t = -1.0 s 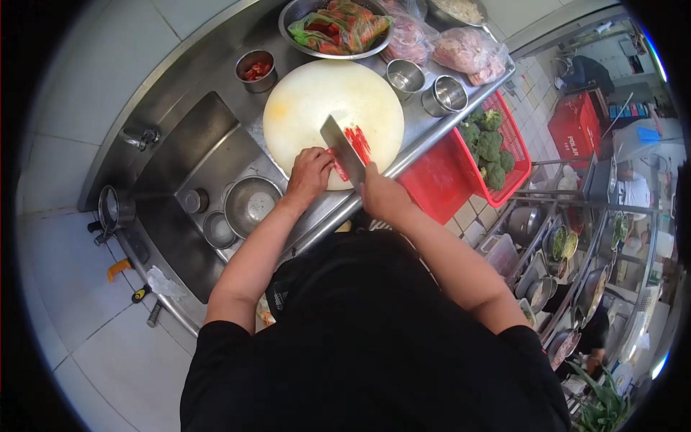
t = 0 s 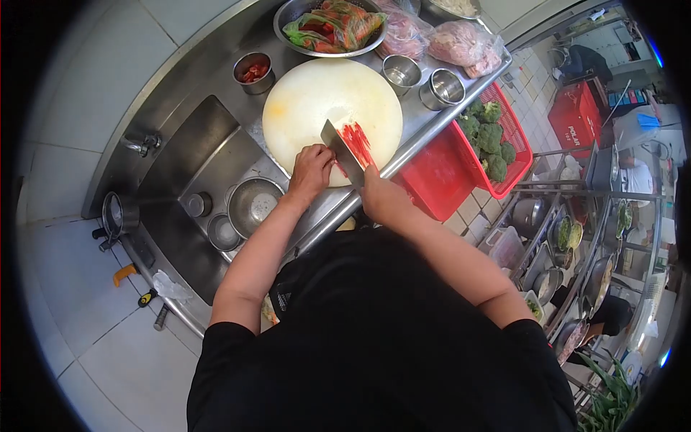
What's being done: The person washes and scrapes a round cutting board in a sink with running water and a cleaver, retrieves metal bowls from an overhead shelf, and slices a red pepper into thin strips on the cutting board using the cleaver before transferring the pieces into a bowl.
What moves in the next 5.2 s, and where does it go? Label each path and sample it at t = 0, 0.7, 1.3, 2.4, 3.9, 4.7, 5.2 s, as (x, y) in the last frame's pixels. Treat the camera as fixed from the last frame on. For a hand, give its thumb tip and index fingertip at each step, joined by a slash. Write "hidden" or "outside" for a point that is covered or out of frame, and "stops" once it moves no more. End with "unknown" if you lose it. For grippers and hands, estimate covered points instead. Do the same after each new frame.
steel cleaver: (345, 156) (350, 141) (375, 162) (390, 170) (395, 158) (410, 135) (473, 99)
red pepper strips: (354, 147) (349, 148) (355, 139) (352, 143) (349, 148) (374, 107) (406, 75)
left hand: (333, 163)/(334, 156) (339, 162)/(336, 155) (359, 149)/(347, 146) (342, 138)/(343, 131) (358, 145)/(337, 121) (384, 104)/(380, 92) (397, 63)/(398, 59)
right hand: (372, 188)/(374, 181) (376, 173)/(380, 166) (389, 187)/(390, 170) (432, 192)/(429, 179) (414, 179)/(412, 182) (421, 153)/(417, 153) (483, 122)/(480, 122)

